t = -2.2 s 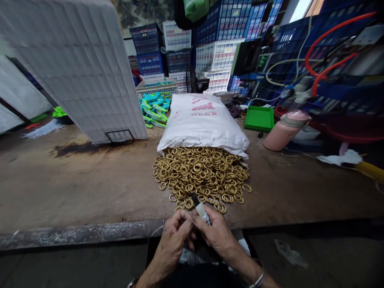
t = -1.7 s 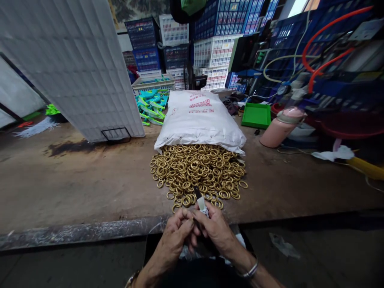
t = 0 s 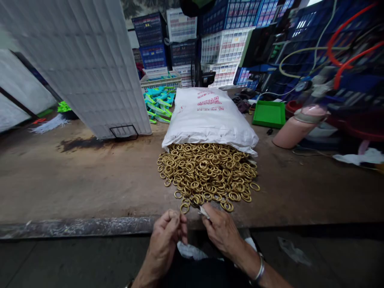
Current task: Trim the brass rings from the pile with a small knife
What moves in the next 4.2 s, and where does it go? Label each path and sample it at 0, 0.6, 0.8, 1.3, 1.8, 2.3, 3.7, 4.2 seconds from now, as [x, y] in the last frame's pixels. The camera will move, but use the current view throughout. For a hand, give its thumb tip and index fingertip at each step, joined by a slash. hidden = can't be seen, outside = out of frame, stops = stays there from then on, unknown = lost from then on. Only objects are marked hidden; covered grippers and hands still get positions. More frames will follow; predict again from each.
small knife with white-wrapped handle: [203, 211] [187, 204] [202, 203] [204, 204] [210, 210] [199, 216] [199, 198] [197, 199]
bunch of brass rings: hidden [166, 218] [178, 220] hidden hidden hidden hidden hidden
brass ring: [185, 208] [185, 208] [192, 204] [195, 209] [196, 209] [188, 210] [186, 206] [187, 205]
left hand: [179, 216]/[183, 223] [167, 208]/[167, 212] [181, 205]/[182, 207] [196, 210]/[196, 219] [191, 208]/[193, 218] [192, 211]/[192, 220] [187, 205]/[187, 208] [186, 206]/[188, 219]
right hand: [206, 216]/[200, 215] [195, 210]/[188, 205] [197, 204]/[195, 206] [197, 204]/[200, 213] [204, 209]/[203, 214] [207, 221]/[199, 218] [190, 205]/[194, 211] [190, 203]/[193, 210]

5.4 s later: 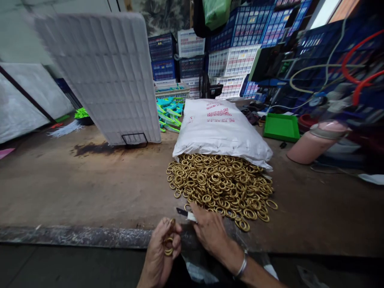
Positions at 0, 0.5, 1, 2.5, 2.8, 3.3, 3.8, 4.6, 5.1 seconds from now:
small knife with white-wrapped handle: [189, 215] [183, 212] [195, 211] [202, 230] [202, 230] [208, 224] [203, 223] [212, 215] [216, 219]
bunch of brass rings: [169, 245] [166, 238] hidden hidden hidden [176, 243] [177, 242] hidden hidden
brass ring: [188, 207] [188, 207] [191, 216] [192, 227] [193, 227] [181, 223] hidden hidden hidden
brass ring: hidden hidden hidden hidden hidden [201, 222] [205, 214] [202, 226] [202, 224]
left hand: [170, 220]/[174, 225] [168, 219]/[169, 223] [184, 217]/[184, 217] [194, 225]/[194, 235] [195, 227]/[194, 238] [179, 220]/[184, 227] [179, 222]/[181, 226] [200, 224]/[200, 231] [197, 223]/[199, 235]
right hand: [200, 221]/[191, 209] [194, 218]/[189, 205] [196, 216]/[193, 215] [211, 237]/[201, 231] [211, 237]/[202, 232] [211, 229]/[204, 222] [211, 230]/[204, 226] [203, 217]/[208, 231] [209, 219]/[209, 227]

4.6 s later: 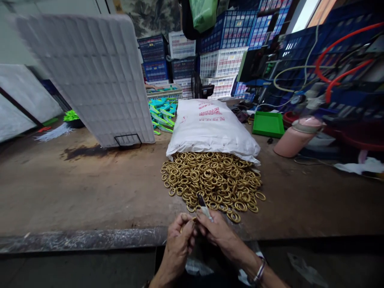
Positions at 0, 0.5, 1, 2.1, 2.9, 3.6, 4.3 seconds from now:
small knife with white-wrapped handle: [205, 210] [209, 213] [201, 225] [196, 224] [194, 226] [194, 218] [195, 219]
brass ring: [195, 220] [195, 219] [191, 221] [185, 221] [182, 222] stops
left hand: [193, 219]/[193, 225] [191, 218]/[193, 229] [190, 218]/[191, 229] [185, 221]/[186, 228] [184, 222]/[190, 224] [180, 221]/[186, 225] [181, 221]/[184, 225]
right hand: [196, 212]/[201, 225] [202, 213]/[202, 221] [208, 231]/[200, 226] [206, 227]/[196, 224] [205, 227]/[195, 223] [197, 224]/[193, 225] [198, 225]/[195, 224]

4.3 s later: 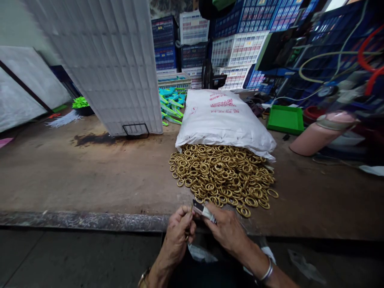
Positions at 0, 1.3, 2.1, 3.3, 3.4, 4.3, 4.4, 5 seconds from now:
small knife with white-wrapped handle: [204, 210] [209, 211] [203, 216] [211, 203] [213, 203] [216, 196] [216, 196] [212, 204]
bunch of brass rings: [187, 235] [188, 233] hidden [186, 225] [189, 223] [199, 216] stops
left hand: [191, 212]/[194, 216] [192, 212]/[194, 216] [196, 213]/[196, 222] [189, 206]/[191, 212] [193, 204]/[194, 207] [203, 197]/[204, 205] [204, 197]/[204, 205] [205, 196]/[204, 201]
right hand: [207, 216]/[204, 215] [212, 217]/[204, 210] [213, 218]/[205, 218] [216, 206]/[211, 204] [216, 206]/[211, 204] [207, 196]/[208, 201] [208, 196]/[208, 201] [220, 208]/[212, 207]

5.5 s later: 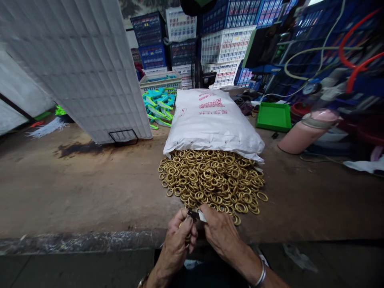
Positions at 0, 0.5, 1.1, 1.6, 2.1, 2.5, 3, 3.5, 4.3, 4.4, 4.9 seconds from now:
small knife with white-wrapped handle: [200, 216] [198, 198] [201, 198] [207, 208] [207, 203] [210, 208] [204, 208] [212, 216] [214, 211] [214, 210] [211, 210]
bunch of brass rings: [187, 240] [178, 239] [182, 231] [185, 231] [188, 230] [191, 230] [183, 231] [176, 233] [186, 229] [189, 231] [185, 226]
brass ring: hidden hidden [199, 194] [196, 210] [199, 207] [198, 208] [197, 212] [180, 215] hidden hidden hidden
left hand: [191, 217]/[191, 226] [183, 216]/[186, 220] [187, 211]/[187, 216] [193, 206]/[195, 214] [198, 208]/[198, 218] [194, 209]/[195, 216] [197, 215]/[198, 223] [179, 212]/[181, 216] [198, 223]/[199, 218] [200, 226]/[204, 217] [199, 218]/[198, 225]
right hand: [211, 221]/[201, 217] [205, 203]/[198, 190] [205, 200]/[200, 193] [200, 204]/[199, 209] [199, 202]/[202, 209] [205, 205]/[204, 212] [214, 212]/[206, 210] [217, 220]/[208, 212] [207, 213]/[208, 216] [205, 214]/[205, 214] [200, 210]/[203, 218]

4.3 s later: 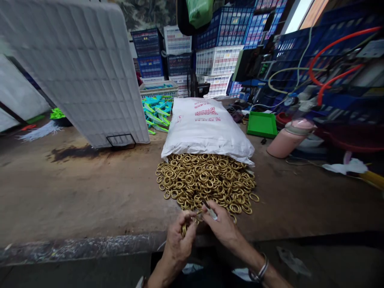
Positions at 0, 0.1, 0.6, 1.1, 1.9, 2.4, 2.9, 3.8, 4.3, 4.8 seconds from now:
small knife with white-wrapped handle: [211, 211] [210, 210] [208, 210] [209, 212] [203, 213] [194, 220] [195, 219] [206, 213] [210, 211] [199, 225]
bunch of brass rings: [184, 229] [187, 230] [183, 226] [190, 241] [182, 254] [165, 239] [173, 239] [186, 231] [193, 243] hidden
brass ring: [198, 214] [198, 219] [196, 219] [196, 216] [189, 226] hidden hidden hidden hidden hidden
brass ring: hidden hidden hidden hidden hidden hidden hidden [196, 218] [198, 219] [189, 225]
left hand: [196, 222]/[197, 218] [198, 225]/[201, 217] [196, 217]/[195, 224] [194, 216]/[196, 226] [186, 226]/[188, 235] [168, 216]/[171, 215] [177, 218]/[178, 225] [196, 222]/[199, 221] [197, 219]/[198, 229] [195, 221]/[194, 232]
right hand: [204, 213]/[204, 216] [202, 214]/[202, 215] [197, 211]/[200, 218] [202, 210]/[202, 220] [213, 222]/[204, 218] [199, 223]/[195, 213] [200, 222]/[197, 214] [197, 210]/[200, 217] [201, 210]/[201, 220] [209, 231]/[198, 224]

